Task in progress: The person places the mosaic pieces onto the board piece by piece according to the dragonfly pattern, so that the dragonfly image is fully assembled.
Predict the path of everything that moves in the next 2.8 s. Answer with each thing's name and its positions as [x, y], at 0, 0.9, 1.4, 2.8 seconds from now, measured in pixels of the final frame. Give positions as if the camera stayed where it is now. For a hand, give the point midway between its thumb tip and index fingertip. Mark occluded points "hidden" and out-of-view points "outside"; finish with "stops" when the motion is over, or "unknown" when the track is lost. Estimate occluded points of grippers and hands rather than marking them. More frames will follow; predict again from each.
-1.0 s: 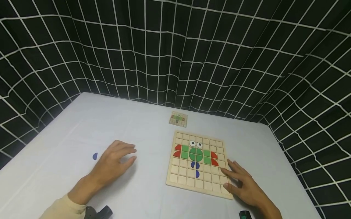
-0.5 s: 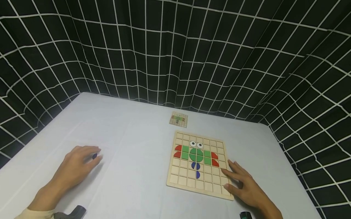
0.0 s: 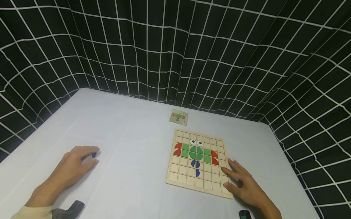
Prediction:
blue semicircle mosaic piece: [94, 155] [100, 150] [132, 152] [191, 169]
left hand: [101, 155] [107, 151] [139, 152] [200, 171]

